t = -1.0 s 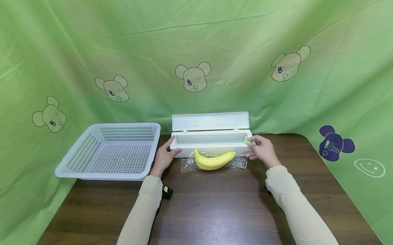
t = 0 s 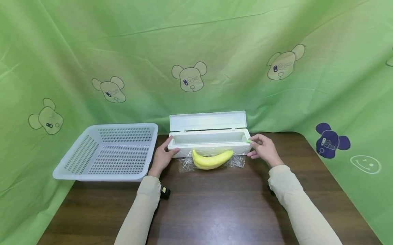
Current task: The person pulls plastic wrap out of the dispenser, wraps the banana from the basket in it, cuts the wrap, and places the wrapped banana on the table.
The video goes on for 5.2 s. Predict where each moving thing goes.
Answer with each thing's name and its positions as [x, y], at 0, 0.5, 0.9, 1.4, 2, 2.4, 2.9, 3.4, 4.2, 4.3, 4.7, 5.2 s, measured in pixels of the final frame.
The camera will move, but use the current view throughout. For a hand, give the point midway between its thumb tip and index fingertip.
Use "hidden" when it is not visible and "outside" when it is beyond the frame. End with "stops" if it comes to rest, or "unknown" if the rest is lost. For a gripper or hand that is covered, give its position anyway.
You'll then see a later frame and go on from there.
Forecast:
yellow banana: [212, 162] [212, 162] [212, 162] [213, 165] [214, 166] [217, 172] [217, 172] [217, 173] [215, 172] [215, 172] [212, 174] [214, 175]
clear plastic wrap sheet: [212, 161] [212, 160] [211, 160] [210, 163] [210, 164] [210, 171] [210, 172] [215, 174] stops
left hand: [185, 142] [188, 148] [187, 150] [186, 151] [186, 153] [188, 160] [188, 163] [198, 193] [202, 196] [204, 192] [210, 173] [210, 169]
right hand: [260, 142] [261, 149] [250, 151] [256, 151] [254, 149] [252, 154] [254, 162] [256, 165] [248, 158] [240, 158] [228, 166] [232, 171]

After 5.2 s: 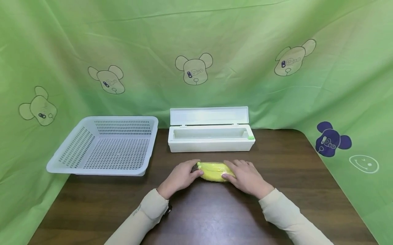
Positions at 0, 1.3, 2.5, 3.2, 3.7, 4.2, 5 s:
yellow banana: [215, 171] [214, 170] [214, 172] [210, 174] [205, 169] [201, 168] [235, 165]
clear plastic wrap sheet: [214, 171] [212, 169] [214, 171] [210, 172] [205, 168] [201, 167] [235, 164]
left hand: [212, 166] [214, 178] [218, 153] [205, 171] [199, 171] [198, 173] [227, 163]
right hand: [234, 168] [233, 174] [231, 175] [231, 170] [221, 158] [219, 150] [257, 153]

